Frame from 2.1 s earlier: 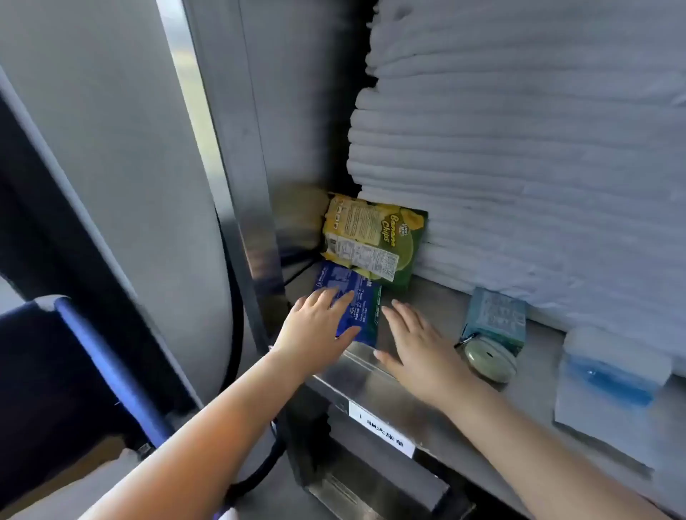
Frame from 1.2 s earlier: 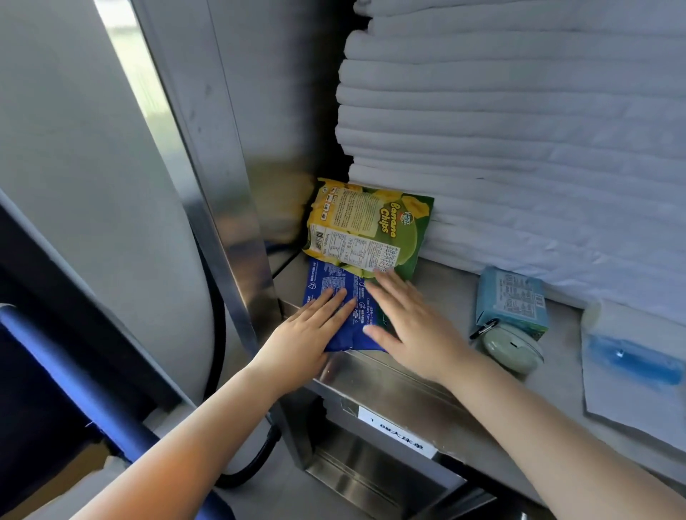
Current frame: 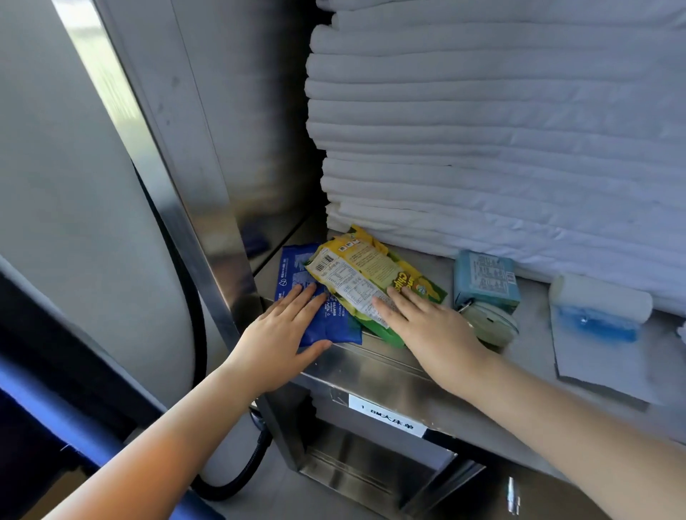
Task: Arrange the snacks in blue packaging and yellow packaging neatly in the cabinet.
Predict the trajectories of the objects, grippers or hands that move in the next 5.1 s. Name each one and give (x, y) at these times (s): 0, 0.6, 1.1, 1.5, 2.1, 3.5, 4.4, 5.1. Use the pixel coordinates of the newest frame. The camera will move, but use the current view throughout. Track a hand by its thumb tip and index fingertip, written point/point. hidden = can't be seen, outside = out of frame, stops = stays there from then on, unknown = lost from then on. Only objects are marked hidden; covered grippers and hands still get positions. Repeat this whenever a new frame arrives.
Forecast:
blue Deeyeo packet: (318, 296) (318, 292) (318, 292) (317, 294) (314, 281) (371, 257) (325, 274) (298, 264)
yellow-green banana chips bag: (373, 284) (386, 297) (412, 299) (429, 304) stops
left hand: (332, 338)/(322, 283) (337, 337)/(323, 286) (337, 341)/(322, 287) (334, 346)/(319, 287) (292, 332)/(312, 293) (352, 261)/(374, 233) (337, 311)/(328, 276) (326, 297)/(313, 267)
right hand: (410, 324)/(374, 285) (344, 301)/(340, 260) (375, 296)/(380, 259) (357, 314)/(365, 265) (350, 313)/(334, 287) (397, 286)/(392, 260) (368, 285)/(347, 258) (332, 269)/(321, 247)

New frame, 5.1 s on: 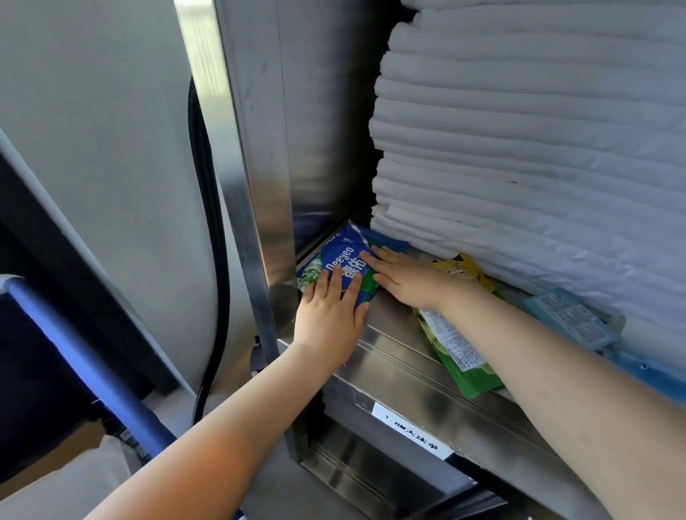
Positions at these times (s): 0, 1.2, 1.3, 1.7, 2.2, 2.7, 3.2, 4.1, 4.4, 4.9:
yellow-green banana chips bag: (469, 324) (463, 335) (463, 332) (484, 330) (476, 288) (460, 271) (404, 249) (376, 263) (364, 258) (360, 255)
left hand: (365, 299)/(355, 268) (396, 346)/(416, 317) (397, 343)/(414, 319) (433, 308)/(442, 299) (451, 273)/(477, 255) (435, 263)/(464, 227) (377, 221)/(396, 189) (363, 273)/(340, 240) (364, 285)/(335, 248) (371, 280)/(327, 245)
right hand: (373, 272)/(363, 249) (450, 375)/(445, 325) (459, 383)/(453, 336) (520, 353)/(528, 322) (506, 312)/(538, 264) (441, 325)/(471, 275) (389, 318)/(405, 265) (351, 336)/(376, 281) (356, 320)/(372, 274) (378, 271)/(375, 240)

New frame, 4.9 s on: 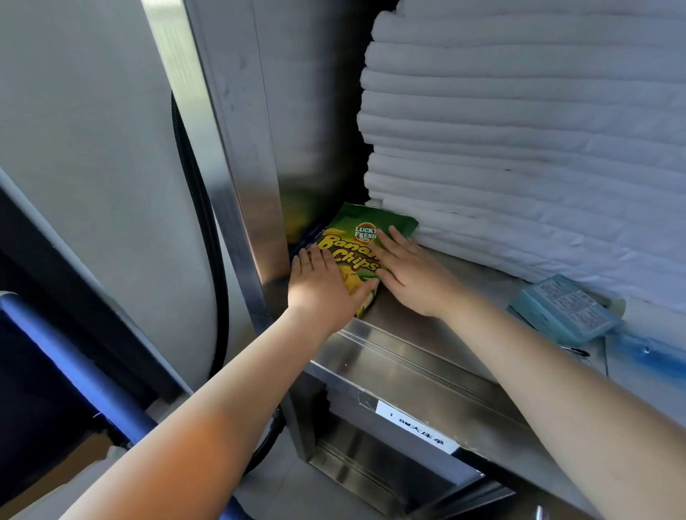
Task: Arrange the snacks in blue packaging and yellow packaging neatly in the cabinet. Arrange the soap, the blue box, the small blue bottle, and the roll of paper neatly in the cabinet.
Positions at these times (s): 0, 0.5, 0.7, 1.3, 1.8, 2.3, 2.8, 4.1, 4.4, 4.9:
yellow-green banana chips bag: (355, 253) (347, 252) (344, 254) (338, 259) (337, 256) (347, 256) stops
pale green oval soap: (570, 376) (570, 376) (570, 376) (570, 376) (570, 376) (570, 376) (570, 376) (476, 308) (480, 311) (490, 316)
left hand: (368, 277)/(322, 244) (363, 282)/(313, 242) (363, 284)/(312, 241) (363, 276)/(324, 237) (357, 269)/(337, 239) (359, 258)/(352, 234) (494, 326)/(501, 289) (493, 324)/(466, 287) (493, 332)/(485, 284) (493, 337)/(500, 308)
right hand: (375, 267)/(369, 237) (378, 247)/(371, 224) (380, 252)/(369, 233) (344, 234)/(340, 218) (354, 246)/(356, 226) (377, 278)/(373, 246) (566, 370)/(572, 323) (544, 337)/(549, 303) (543, 339)/(545, 304) (542, 342)/(547, 303)

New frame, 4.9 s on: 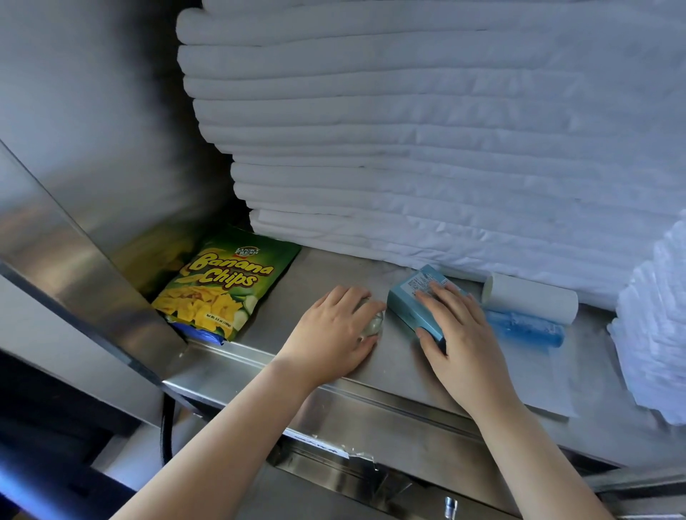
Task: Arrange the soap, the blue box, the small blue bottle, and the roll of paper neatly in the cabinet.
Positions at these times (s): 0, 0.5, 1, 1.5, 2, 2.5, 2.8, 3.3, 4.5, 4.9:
pale green oval soap: (362, 319) (343, 315) (333, 317) (332, 313) (333, 314) (312, 256) (311, 255) (306, 255) stops
light blue box: (429, 303) (429, 304) (428, 303) (427, 302) (426, 303) (426, 302) (426, 303) (416, 303) (397, 297) (402, 292)
left hand: (372, 338)/(377, 308) (359, 328)/(350, 299) (327, 331)/(324, 303) (325, 326)/(337, 300) (334, 332)/(339, 305) (297, 278)/(314, 254) (304, 274)/(316, 251) (377, 329)/(388, 277) (386, 321)/(372, 261) (386, 317)/(374, 262)
right hand: (421, 333)/(422, 294) (422, 332)/(422, 294) (421, 329)/(421, 294) (421, 330)/(421, 294) (421, 331)/(421, 294) (421, 330)/(420, 293) (420, 327)/(426, 289) (419, 332)/(426, 298) (407, 333)/(428, 273) (411, 328)/(426, 273)

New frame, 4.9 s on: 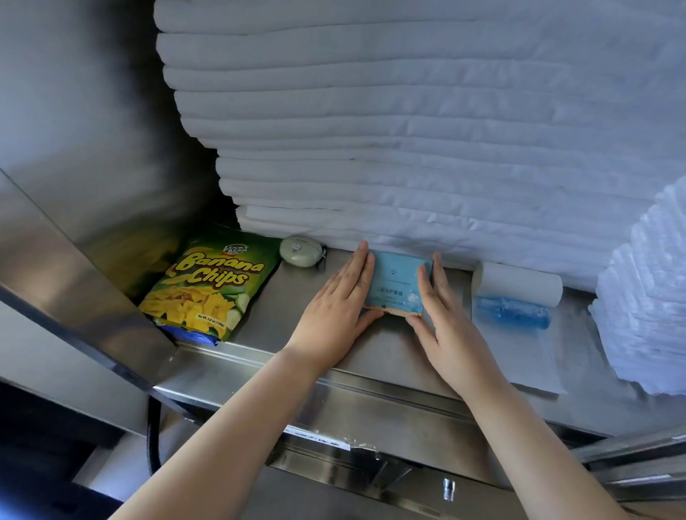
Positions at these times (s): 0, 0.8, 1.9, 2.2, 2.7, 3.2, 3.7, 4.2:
light blue box: (397, 283) (371, 277) (342, 267) stops
small blue bottle: (512, 313) (512, 313) (512, 313) (505, 327) (432, 309) (432, 306) (428, 296) (412, 292)
left hand: (381, 309)/(367, 254) (345, 312)/(363, 291) (433, 327)/(443, 286) (431, 328)/(439, 287) (420, 314)/(416, 292) (419, 312)/(416, 293) (420, 323)/(417, 301) (409, 325)/(395, 292)
right hand: (406, 319)/(420, 264) (400, 311)/(390, 289) (501, 337)/(534, 297) (507, 347)/(520, 317) (445, 320)/(440, 302) (429, 325)/(433, 293) (428, 309)/(439, 283) (408, 313)/(414, 283)

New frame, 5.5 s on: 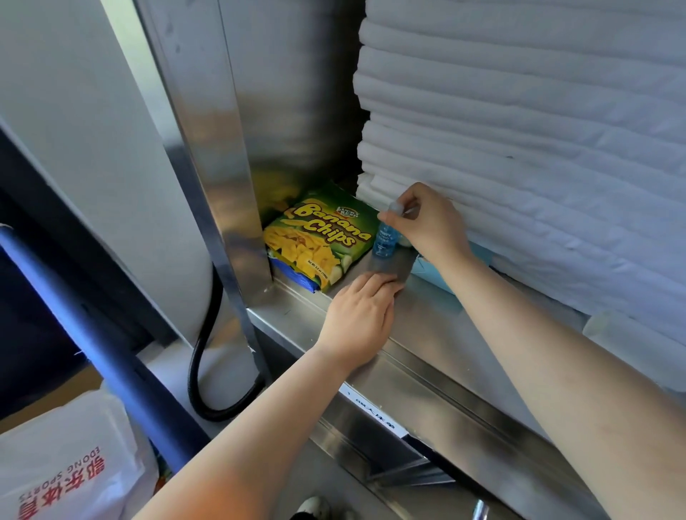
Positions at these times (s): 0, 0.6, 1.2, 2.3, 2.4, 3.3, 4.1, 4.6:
light blue box: (439, 269) (439, 269) (456, 272) (455, 263) stops
white paper roll: (638, 348) (638, 348) (638, 348) (644, 378) (644, 381) (632, 424) (615, 424) (577, 352)
left hand: (390, 296)/(399, 284) (397, 300)/(403, 283) (540, 341)/(552, 306) (563, 359)/(586, 337) (573, 364)/(595, 346) (548, 363)/(561, 361) (541, 370)/(559, 363) (553, 346)/(561, 301)
right hand: (376, 213)/(396, 209) (522, 266)/(519, 247) (646, 405)/(649, 339) (663, 427)/(659, 367) (663, 428)/(664, 366) (649, 459)/(636, 390) (641, 456)/(601, 378) (566, 363)/(632, 323)

